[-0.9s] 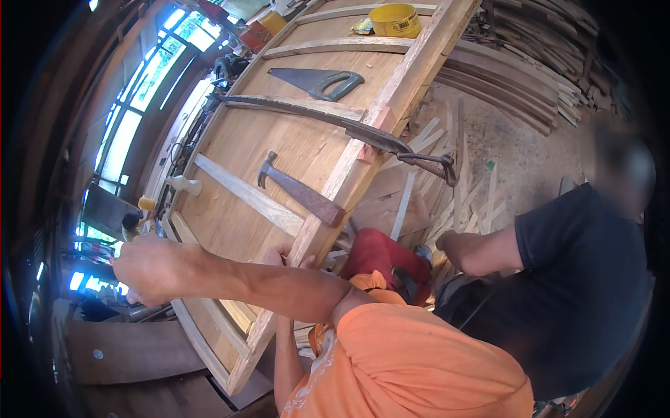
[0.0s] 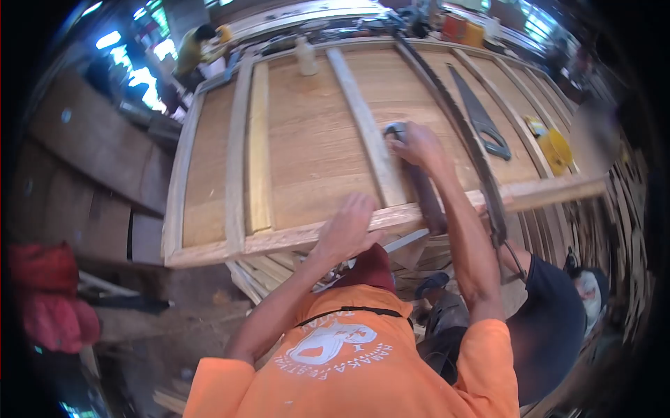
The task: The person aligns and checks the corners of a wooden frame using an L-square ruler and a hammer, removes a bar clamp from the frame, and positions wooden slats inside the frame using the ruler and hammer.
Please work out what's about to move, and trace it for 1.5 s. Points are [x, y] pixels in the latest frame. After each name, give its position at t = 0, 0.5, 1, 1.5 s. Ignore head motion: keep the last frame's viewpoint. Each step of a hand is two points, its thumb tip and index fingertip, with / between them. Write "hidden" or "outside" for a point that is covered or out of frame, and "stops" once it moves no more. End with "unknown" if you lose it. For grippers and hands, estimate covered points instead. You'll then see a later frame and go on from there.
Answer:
claw hammer with wooden handle: [419, 178] [422, 172] [399, 125] [325, 193]
left hand: [381, 229]/[371, 208] [285, 190]/[258, 166] [238, 200]/[217, 189] [233, 203]/[213, 190]
right hand: [388, 142]/[406, 135] [398, 149]/[406, 144] [371, 125]/[378, 120] [299, 200]/[309, 194]

